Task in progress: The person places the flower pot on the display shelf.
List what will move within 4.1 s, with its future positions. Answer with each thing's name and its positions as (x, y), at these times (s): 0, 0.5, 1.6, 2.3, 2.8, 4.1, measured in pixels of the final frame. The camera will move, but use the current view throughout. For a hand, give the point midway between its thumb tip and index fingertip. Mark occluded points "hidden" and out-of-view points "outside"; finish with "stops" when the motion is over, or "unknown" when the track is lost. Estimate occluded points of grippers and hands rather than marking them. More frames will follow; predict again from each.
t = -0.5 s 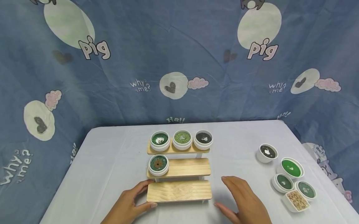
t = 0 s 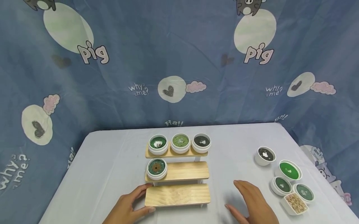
right hand: (225, 191) (253, 189) (280, 197) (282, 201) (286, 202) unknown

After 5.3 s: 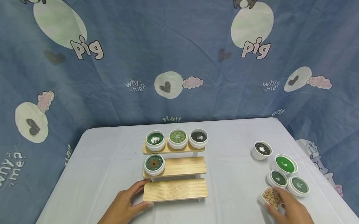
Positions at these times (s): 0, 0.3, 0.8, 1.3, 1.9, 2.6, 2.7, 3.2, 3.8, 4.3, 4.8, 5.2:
square white pot with pebbles: (271, 198) (268, 196) (257, 192) (247, 187) (234, 184) (216, 182) (215, 182) (208, 178) (201, 174) (196, 172) (190, 170) (186, 169)
right hand: (262, 196) (260, 193) (249, 191) (237, 186) (225, 183) (207, 182) (206, 182) (201, 176) (194, 173) (189, 171) (183, 169) (180, 168)

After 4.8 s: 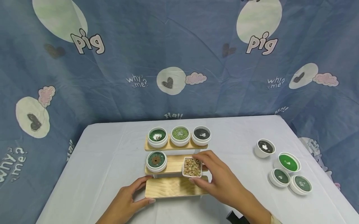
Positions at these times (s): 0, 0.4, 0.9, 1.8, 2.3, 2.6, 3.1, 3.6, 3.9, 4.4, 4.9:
square white pot with pebbles: (192, 168) (189, 167) (185, 165) (182, 161) (181, 160) stops
right hand: (185, 167) (182, 166) (179, 163) (178, 160) (178, 158) (178, 157) (178, 158) (182, 161) (188, 166) (195, 170) (201, 173)

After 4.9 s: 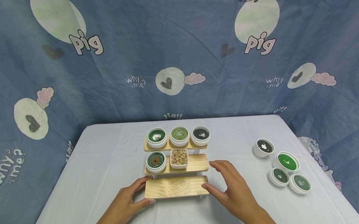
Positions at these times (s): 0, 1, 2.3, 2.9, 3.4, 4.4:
right hand: (200, 173) (215, 176) (241, 176) (255, 175) (267, 171) (276, 176)

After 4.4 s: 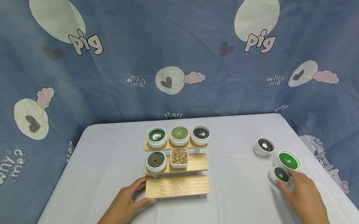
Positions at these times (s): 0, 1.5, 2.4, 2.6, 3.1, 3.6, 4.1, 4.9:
round white pot with dark green filling: (280, 175) (280, 175) (275, 176) (273, 175) (274, 176) (274, 176) (273, 176) (270, 176)
right hand: (277, 175) (273, 181) (269, 181) (267, 181) (269, 174) (267, 174) (266, 175) (262, 175)

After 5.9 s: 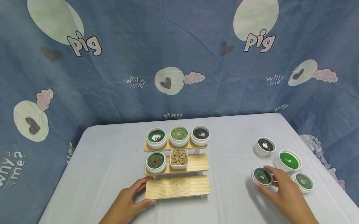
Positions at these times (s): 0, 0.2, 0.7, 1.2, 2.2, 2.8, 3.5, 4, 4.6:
round white pot with dark green filling: (261, 177) (259, 177) (256, 177) (254, 177) (250, 178) (244, 177) (236, 178) (230, 178) (226, 174)
right hand: (252, 175) (251, 175) (247, 176) (246, 177) (241, 177) (236, 176) (228, 177) (223, 177) (218, 174)

